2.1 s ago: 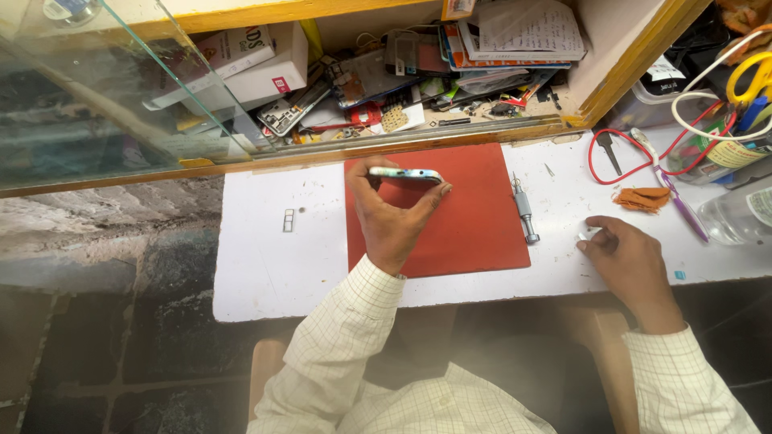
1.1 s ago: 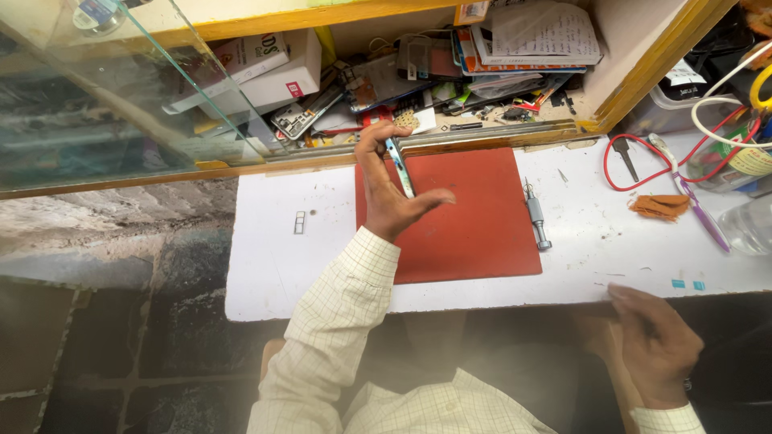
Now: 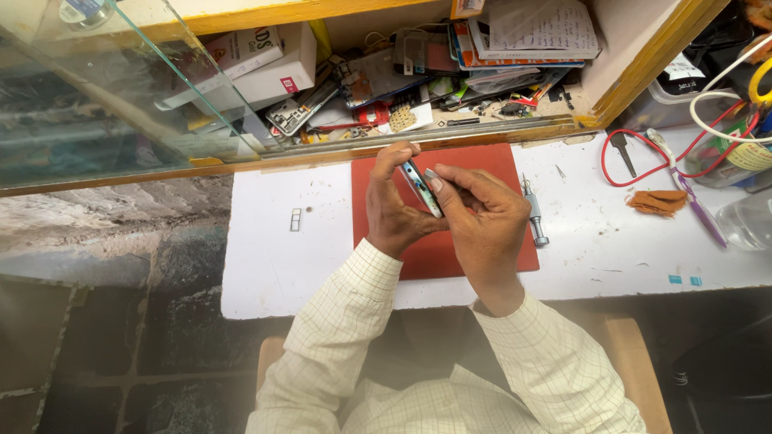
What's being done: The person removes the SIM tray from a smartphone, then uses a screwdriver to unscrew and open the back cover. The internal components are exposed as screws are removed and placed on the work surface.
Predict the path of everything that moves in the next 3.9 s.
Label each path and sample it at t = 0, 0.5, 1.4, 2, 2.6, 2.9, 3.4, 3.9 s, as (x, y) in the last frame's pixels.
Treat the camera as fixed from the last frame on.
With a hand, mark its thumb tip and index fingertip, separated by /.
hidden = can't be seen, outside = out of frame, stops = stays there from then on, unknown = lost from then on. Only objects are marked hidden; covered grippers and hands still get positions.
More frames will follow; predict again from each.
black smartphone body: (423, 188) (426, 190) (423, 182) (425, 188) (426, 182) (429, 180) (444, 179) (444, 180)
blue and white patterned back cover: (420, 189) (421, 191) (420, 184) (423, 191) (423, 185) (427, 183) (441, 182) (441, 182)
small thin metal pry blade: (429, 176) (431, 183) (431, 177) (431, 182) (435, 180) (437, 180) (452, 175) (451, 175)
left hand: (468, 207)/(407, 153) (472, 225)/(414, 158) (460, 197)/(416, 159) (467, 224)/(413, 171) (457, 200)/(419, 164) (466, 201)/(424, 167) (473, 192)/(436, 167) (485, 217)/(436, 164)
right hand: (437, 182)/(440, 165) (440, 188)/(435, 175) (440, 182)/(435, 169) (442, 185)/(432, 174) (444, 187)/(439, 175) (448, 184)/(442, 170) (466, 181)/(453, 167) (468, 175)/(453, 161)

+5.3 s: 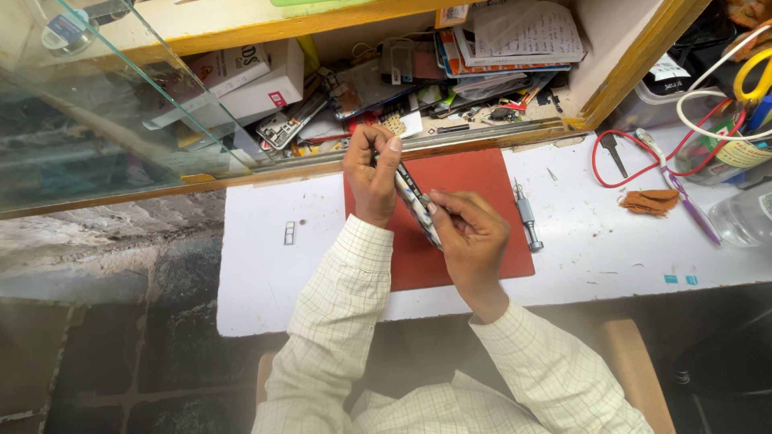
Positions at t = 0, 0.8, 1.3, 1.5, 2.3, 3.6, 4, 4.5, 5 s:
black smartphone body: (413, 193) (409, 194) (408, 199) (407, 197) (409, 224) (401, 208) (403, 193) (407, 203) (402, 210)
blue and white patterned back cover: (410, 203) (408, 203) (405, 206) (403, 205) (403, 223) (382, 202) (403, 194) (407, 203) (406, 212)
small thin metal pry blade: (427, 200) (444, 234) (442, 235) (440, 230) (449, 237) (534, 203) (613, 193) (614, 208) (614, 208)
left hand: (395, 139)/(383, 153) (393, 154)/(375, 151) (388, 158)/(373, 154) (380, 161)/(369, 153) (430, 216)/(405, 211) (450, 256)/(433, 222) (404, 170)/(373, 167) (396, 174)/(374, 178) (407, 197)/(370, 198)
right hand: (433, 208)/(431, 195) (452, 242)/(447, 227) (453, 239)/(442, 232) (451, 231)/(442, 223) (454, 243)/(453, 229) (543, 208)/(544, 199) (607, 204)/(616, 196) (398, 225)/(434, 168) (388, 236)/(434, 182)

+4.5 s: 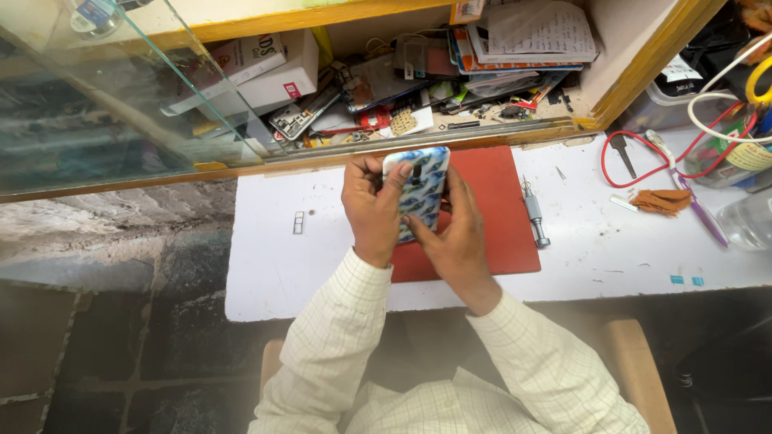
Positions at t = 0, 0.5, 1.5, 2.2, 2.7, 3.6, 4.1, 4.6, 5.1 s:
black smartphone body: (415, 193) (410, 200) (402, 179) (388, 189) (395, 205) (440, 245) stops
blue and white patterned back cover: (415, 193) (412, 203) (401, 207) (409, 195) (413, 195) (434, 237) (432, 227) (430, 225) (424, 225)
left hand: (405, 164)/(383, 167) (415, 187)/(378, 187) (406, 190)/(377, 187) (370, 190)/(373, 174) (381, 194)/(362, 166) (400, 263)/(386, 236) (397, 255)/(391, 218) (400, 248)/(397, 224) (400, 246)/(395, 223)
right hand: (406, 215)/(443, 159) (395, 226)/(443, 173) (406, 217)/(440, 179) (393, 237)/(443, 173) (411, 246)/(422, 179) (464, 278)/(437, 218) (459, 264)/(440, 209) (514, 210)/(529, 188) (539, 214)/(548, 202)

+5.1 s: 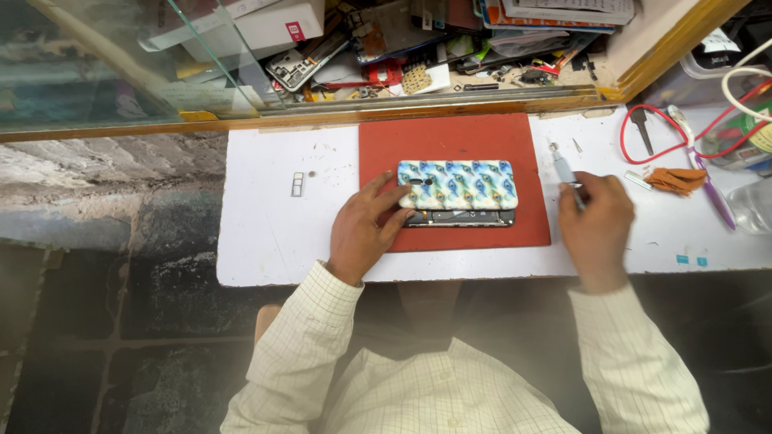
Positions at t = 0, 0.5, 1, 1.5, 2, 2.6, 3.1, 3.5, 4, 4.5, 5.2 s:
blue and white patterned back cover: (457, 186) (445, 186) (438, 185) (436, 186) (435, 177) (429, 178) stops
grey precision screwdriver: (567, 176) (458, 222) (448, 220) (446, 221) hidden hidden (424, 192) (435, 205) (437, 206) (458, 216) (465, 211)
left hand: (412, 210)/(408, 186) (411, 213)/(407, 188) (410, 213)/(406, 187) (411, 213)/(405, 188) (407, 212)/(405, 189) (392, 202)/(391, 180) (387, 199)/(387, 178) (388, 198)/(388, 177) (388, 199)/(387, 178) (402, 208)/(399, 196) (415, 209)/(420, 208)
right hand: (560, 183)/(569, 171) (475, 231)/(468, 214) (469, 228)/(462, 214) (465, 230)/(455, 220) (421, 216)/(434, 199) (414, 218)/(421, 190) (425, 214)/(427, 188) (422, 218)/(415, 196) (429, 224)/(429, 191) (472, 226)/(466, 209) (470, 223)/(473, 202)

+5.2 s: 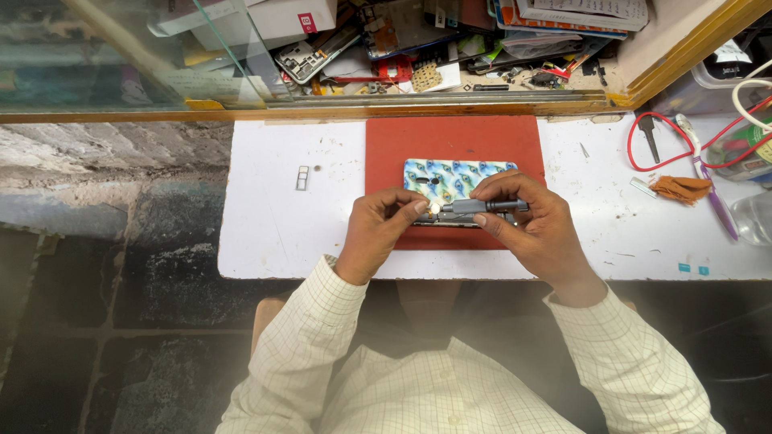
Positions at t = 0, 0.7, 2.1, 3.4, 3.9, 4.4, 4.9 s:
grey precision screwdriver: (476, 207) (474, 202) (435, 207) hidden hidden (430, 210) (470, 201)
left hand: (422, 205)/(426, 204) (407, 195)/(413, 192) (381, 201)/(386, 195) (379, 200)/(386, 195) (378, 200)/(385, 196) (379, 200)/(385, 196) (413, 208)/(414, 202)
right hand: (478, 220)/(482, 200) (474, 209)/(479, 192) (435, 215)/(429, 191) (400, 216)/(398, 188) (394, 210)/(403, 188) (436, 217)/(431, 206) (469, 215)/(474, 193)

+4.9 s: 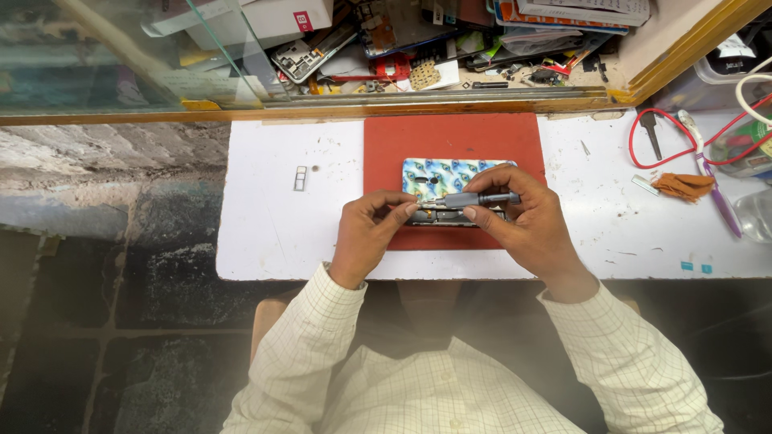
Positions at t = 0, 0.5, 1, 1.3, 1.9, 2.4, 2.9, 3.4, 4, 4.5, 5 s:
blue and white patterned back cover: (457, 180) (457, 180) (462, 183) (474, 192) (469, 235) (466, 243) stops
grey precision screwdriver: (469, 200) (470, 199) (516, 190) (533, 185) (503, 181) (456, 187) (444, 186) (438, 183) (431, 180) (434, 188) (460, 188)
left hand: (412, 207)/(413, 201) (416, 205)/(421, 198) (426, 198)/(409, 140) (425, 207)/(417, 137) (417, 238)/(423, 219) (419, 253)/(419, 237) (420, 252)/(419, 235) (422, 251)/(415, 234) (429, 253)/(416, 234) (429, 254)/(416, 235) (433, 258)/(417, 236)
right hand: (468, 214)/(473, 192) (468, 213)/(473, 192) (510, 201)/(520, 180) (529, 197)/(542, 176) (500, 194)/(502, 161) (457, 199)/(450, 171) (445, 194)/(439, 171) (421, 199)/(423, 176) (423, 194)/(418, 172) (424, 197)/(415, 172) (466, 198)/(456, 183)

